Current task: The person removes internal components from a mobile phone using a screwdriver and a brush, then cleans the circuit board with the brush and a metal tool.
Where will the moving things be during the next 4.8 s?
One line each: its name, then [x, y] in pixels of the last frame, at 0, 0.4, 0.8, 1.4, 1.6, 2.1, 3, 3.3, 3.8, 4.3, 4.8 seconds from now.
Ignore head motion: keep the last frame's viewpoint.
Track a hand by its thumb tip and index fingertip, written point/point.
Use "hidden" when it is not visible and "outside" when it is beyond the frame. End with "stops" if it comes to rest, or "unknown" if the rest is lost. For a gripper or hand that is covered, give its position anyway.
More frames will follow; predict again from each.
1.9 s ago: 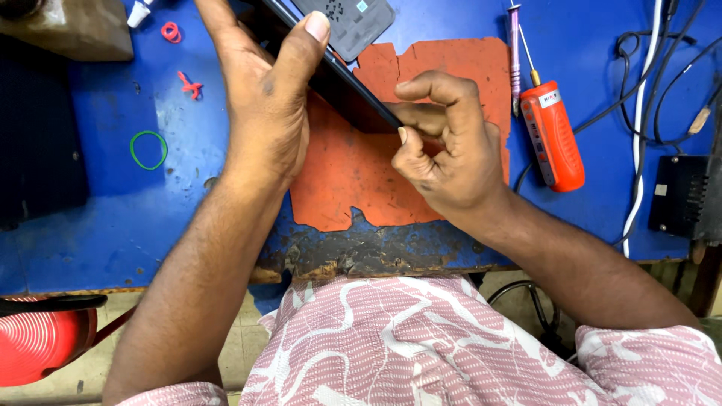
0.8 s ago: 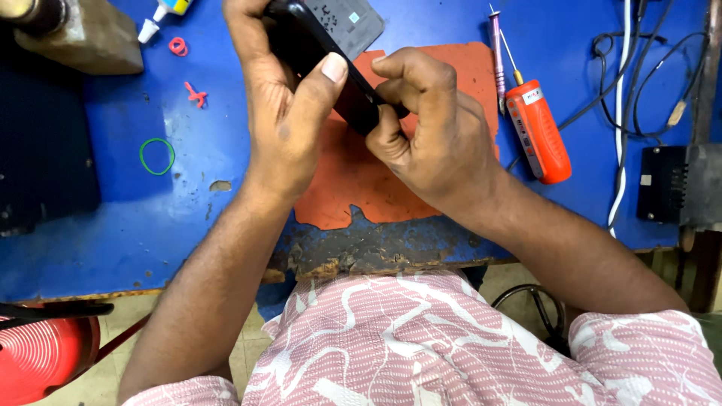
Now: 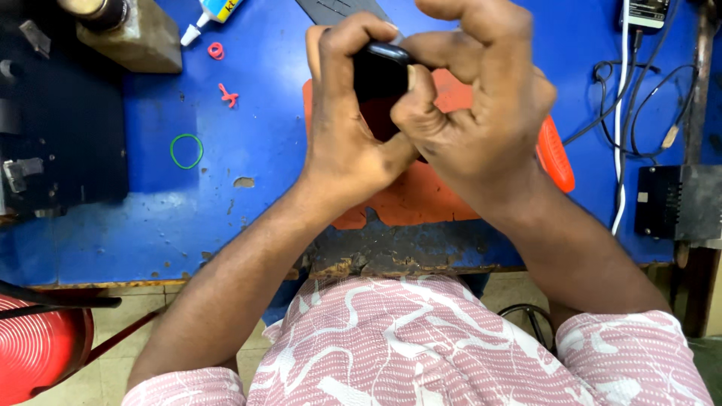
smartphone body with screen and battery: [381, 79] [392, 101] [429, 129] [429, 129] [428, 120] [369, 88] [359, 91] [371, 97] [378, 109] [413, 157] [412, 144]
black phone housing frame with camera window: [386, 53] [395, 77] [434, 118] [433, 103] [433, 98] [372, 78] [361, 68] [378, 67] [375, 82] [383, 145] [384, 141]
left hand: [421, 106]/[378, 38] [409, 131]/[402, 63] [407, 131]/[433, 75] [414, 125]/[421, 48] [415, 126]/[415, 40] [314, 49]/[312, 37] [385, 81]/[342, 59] [378, 106]/[355, 59] [422, 125]/[365, 68] [436, 219]/[476, 196] [367, 181]/[388, 97]
right hand: [408, 66]/[449, 15] [438, 89]/[474, 56] [454, 116]/[497, 62] [435, 92]/[470, 54] [461, 86]/[480, 47] [472, 135]/[511, 133] [402, 113]/[438, 90] [398, 84]/[440, 60] [418, 102]/[444, 60] [465, 180]/[468, 167] [484, 148]/[472, 140]

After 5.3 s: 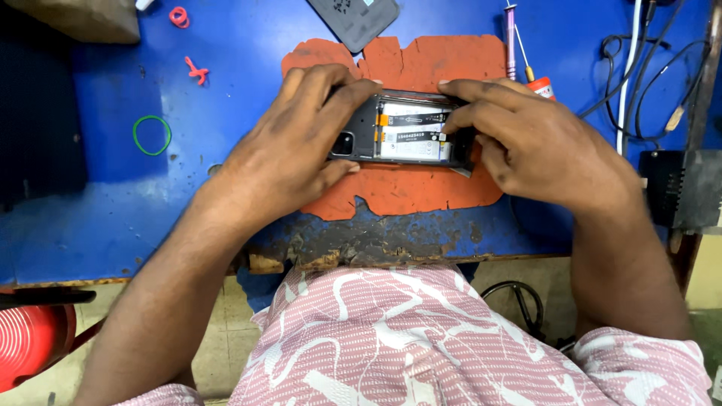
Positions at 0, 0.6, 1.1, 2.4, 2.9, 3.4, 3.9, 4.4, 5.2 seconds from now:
smartphone body with screen and battery: [404, 129] [394, 136] [394, 136] [398, 123] [397, 125] [397, 123] [395, 122] [392, 124] [395, 104]
black phone housing frame with camera window: [370, 126] [244, 45] [239, 50] [216, 45] stops
green circuit board: hidden [348, 130] [349, 131] [360, 123] [359, 125] [357, 123] [354, 122] [355, 123] [344, 105]
left hand: [349, 172]/[372, 86] [276, 96]/[218, 6] [257, 85]/[193, 0] [367, 117]/[374, 84] [368, 118]/[375, 83] [367, 118]/[374, 80] [363, 116]/[372, 82] [354, 111]/[369, 80] [338, 88]/[351, 55]
right hand: [490, 141]/[455, 122] [466, 116]/[473, 74] [413, 188]/[414, 102] [392, 118]/[402, 104] [396, 118]/[407, 105] [392, 129]/[397, 110] [390, 128]/[401, 114] [388, 147]/[396, 131] [426, 124]/[442, 71]

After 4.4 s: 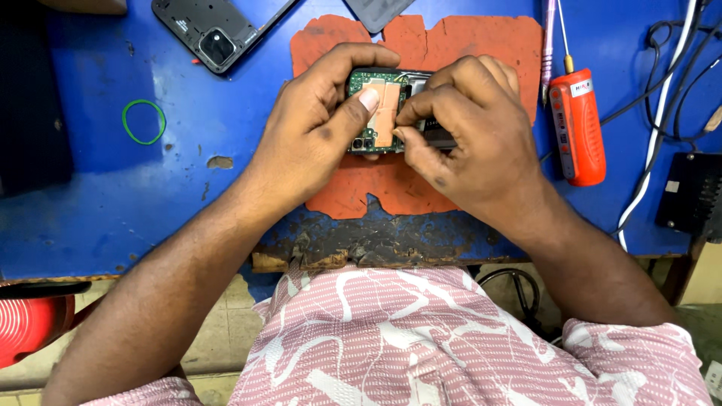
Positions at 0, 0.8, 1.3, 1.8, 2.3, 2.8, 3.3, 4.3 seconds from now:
smartphone body with screen and battery: [415, 113] [422, 92] [383, 101] [429, 62] [439, 65] [421, 102] [409, 112] [402, 104]
green circuit board: [376, 111] [366, 91] [333, 143] [348, 100] [349, 63] [349, 69] [356, 65] [359, 63]
small camera module: [358, 143] hidden hidden hidden hidden hidden [322, 77] hidden
left hand: [373, 97]/[391, 62] [359, 71]/[375, 33] [271, 7]/[358, 29] [301, 25]/[353, 23] [350, 111]/[345, 7] [354, 72]/[339, 93] [357, 78]/[341, 97] [359, 77]/[338, 83]
right hand: [406, 137]/[418, 121] [452, 115]/[474, 56] [446, 111]/[463, 119] [466, 86]/[510, 78] [467, 86]/[498, 64] [462, 100]/[474, 70] [442, 113]/[457, 76] [414, 89]/[425, 83]

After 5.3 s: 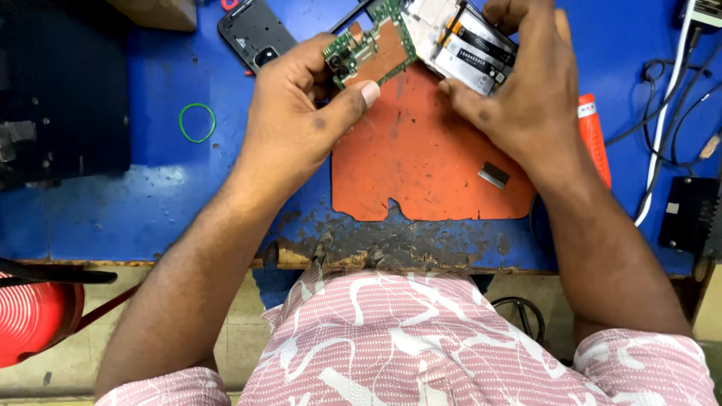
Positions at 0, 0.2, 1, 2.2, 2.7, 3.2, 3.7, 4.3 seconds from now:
green circuit board: [370, 52] [388, 63] [449, 56] [415, 100] [417, 103] [409, 94] [414, 93] [419, 103]
small camera module: [336, 63] [357, 66] hidden [426, 74] [432, 77] [430, 66] [426, 61] [426, 72]
left hand: [372, 91]/[370, 68] [380, 102]/[382, 78] outside/[430, 14] [418, 119]/[418, 108] [418, 119]/[414, 109] [407, 103]/[410, 92] [412, 102]/[414, 91] [421, 107]/[419, 108]
right hand: [447, 90]/[498, 21] [448, 78]/[499, 15] [478, 65]/[502, 56] [441, 115]/[446, 103] [447, 111]/[463, 105] [468, 83]/[476, 78] [460, 77]/[468, 71] [434, 85]/[470, 94]

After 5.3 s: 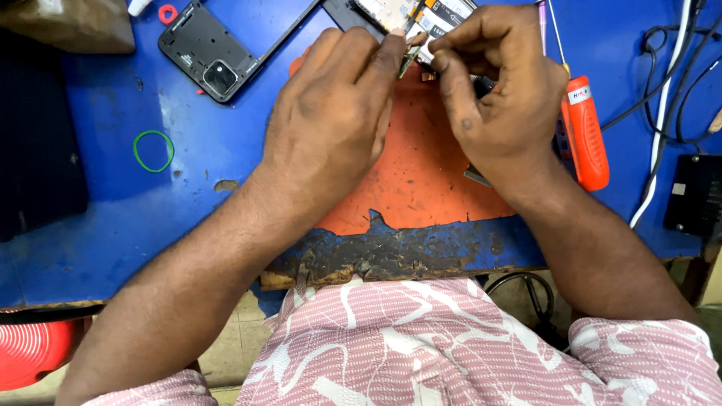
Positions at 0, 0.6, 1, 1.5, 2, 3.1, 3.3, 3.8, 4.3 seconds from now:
green circuit board: [407, 61] [409, 83] [409, 107] [413, 111] [407, 105] [406, 106] [387, 74] [416, 103] [429, 77]
left hand: [381, 85]/[394, 39] [374, 86]/[398, 46] [387, 87]/[415, 48] [398, 90]/[425, 61] [395, 75]/[413, 41] [395, 77]/[416, 38] [364, 60]/[389, 14] [392, 79]/[429, 46] [376, 76]/[413, 25]
right hand: [451, 47]/[469, 35] [470, 51]/[468, 37] [443, 90]/[446, 79] [428, 92]/[435, 82] [425, 81]/[435, 76] [428, 85]/[440, 80] [441, 72]/[454, 68] [453, 92]/[463, 60] [468, 78]/[466, 60]

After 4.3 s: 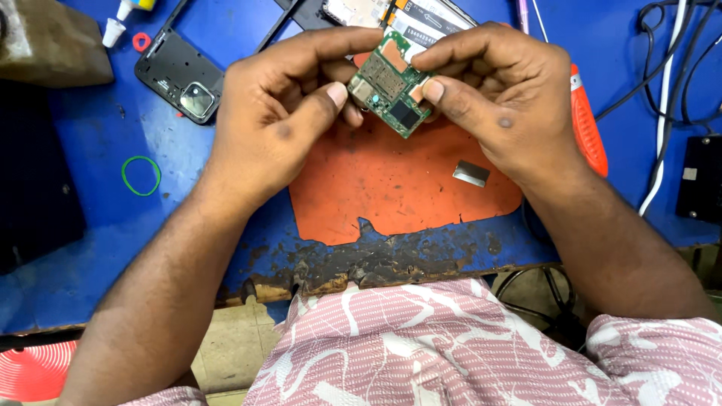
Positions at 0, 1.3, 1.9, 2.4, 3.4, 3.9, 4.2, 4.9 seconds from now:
green circuit board: [391, 85] [393, 78] [386, 78] [386, 83] [384, 87] [383, 89] [385, 88] [384, 110]
left hand: [338, 90]/[367, 37] [346, 89]/[350, 12] [340, 97]/[345, 25] [339, 96]/[345, 33] [338, 103]/[340, 38] [337, 106]/[342, 51] [337, 107]/[341, 48] [343, 123]/[341, 107]
right hand: [431, 81]/[428, 64] [432, 96]/[429, 29] [419, 125]/[438, 25] [419, 132]/[433, 31] [418, 130]/[438, 38] [417, 127]/[439, 41] [419, 125]/[438, 42] [490, 66]/[515, 12]

